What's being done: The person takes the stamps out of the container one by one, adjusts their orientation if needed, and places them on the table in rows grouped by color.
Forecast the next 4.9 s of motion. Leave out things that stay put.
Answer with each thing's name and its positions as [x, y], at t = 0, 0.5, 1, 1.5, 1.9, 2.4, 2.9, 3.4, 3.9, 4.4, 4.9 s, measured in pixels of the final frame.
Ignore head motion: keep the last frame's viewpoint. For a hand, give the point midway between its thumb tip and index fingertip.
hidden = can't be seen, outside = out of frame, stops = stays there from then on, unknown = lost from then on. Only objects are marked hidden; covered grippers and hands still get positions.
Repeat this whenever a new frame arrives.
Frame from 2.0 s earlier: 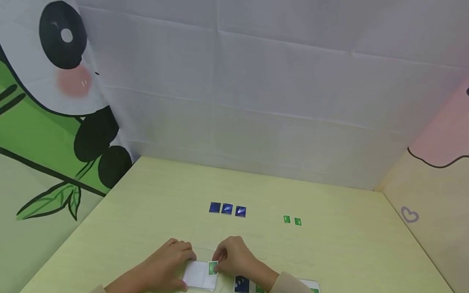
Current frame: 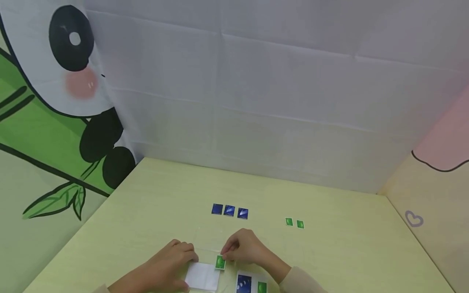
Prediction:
green stamp: [221, 263] [225, 258] [228, 256] [231, 253] [233, 252] [239, 243] [243, 239] [248, 236] [250, 235] stops
right hand: [216, 256] [221, 252] [224, 249] [227, 247] [228, 244] [235, 236] [239, 233] [243, 231] [245, 230] [247, 228] [248, 231]

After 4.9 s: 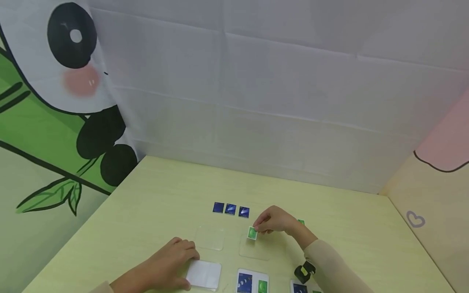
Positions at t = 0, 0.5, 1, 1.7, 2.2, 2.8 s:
green stamp: [252, 234] [253, 232] [256, 231] [260, 229] [263, 219] [266, 218]
right hand: [248, 228] [249, 226] [252, 225] [254, 223] [258, 215] [261, 214]

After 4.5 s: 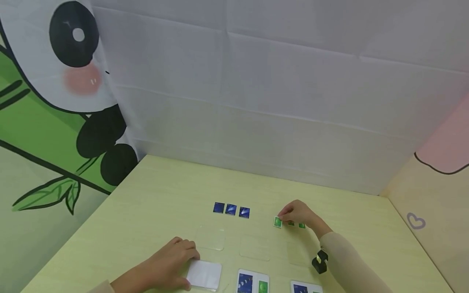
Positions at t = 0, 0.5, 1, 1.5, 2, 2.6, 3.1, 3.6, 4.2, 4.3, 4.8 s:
green stamp: [278, 222] [278, 230] [277, 236] [276, 241] [276, 240] [280, 225] stops
left hand: [191, 273] [182, 280] [174, 285] [169, 289] [171, 287] [177, 280] [192, 272] [210, 265] [226, 265] [227, 265] [234, 270]
right hand: [273, 218] [272, 225] [271, 230] [271, 234] [270, 236] [269, 246] [269, 257] [267, 263] [263, 272] [262, 274] [256, 281]

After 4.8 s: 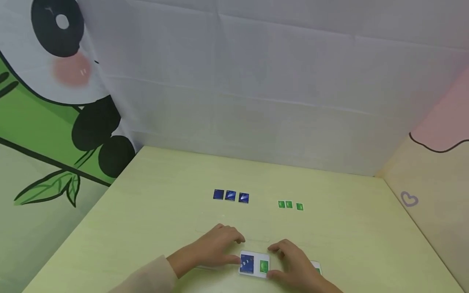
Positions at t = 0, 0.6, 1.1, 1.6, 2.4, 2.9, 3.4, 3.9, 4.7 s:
left hand: [238, 251] [241, 256] stops

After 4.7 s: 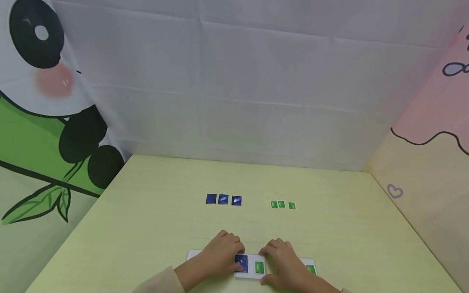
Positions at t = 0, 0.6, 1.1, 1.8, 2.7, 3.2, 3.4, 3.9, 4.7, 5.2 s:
dark blue patterned stamp: [241, 264] [241, 262] [241, 261] [240, 261] [243, 255] [240, 253] [240, 251] [235, 249] [226, 241] [218, 236]
left hand: [238, 262] [237, 261] [236, 260] [236, 255] [235, 249] [233, 246] [233, 244] [229, 241] [220, 234] [213, 229]

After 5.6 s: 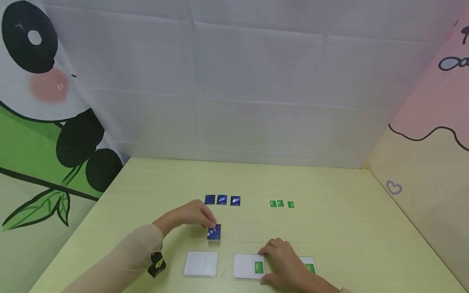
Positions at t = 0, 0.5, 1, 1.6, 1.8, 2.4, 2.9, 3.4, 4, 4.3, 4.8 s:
dark blue patterned stamp: [214, 232] [210, 225] [207, 221] [202, 216] [201, 213] [199, 208] [197, 206] [196, 205] [197, 201] stops
left hand: [209, 225] [205, 219] [202, 215] [198, 209] [196, 207] [194, 202] [192, 200] [190, 199] [192, 197] stops

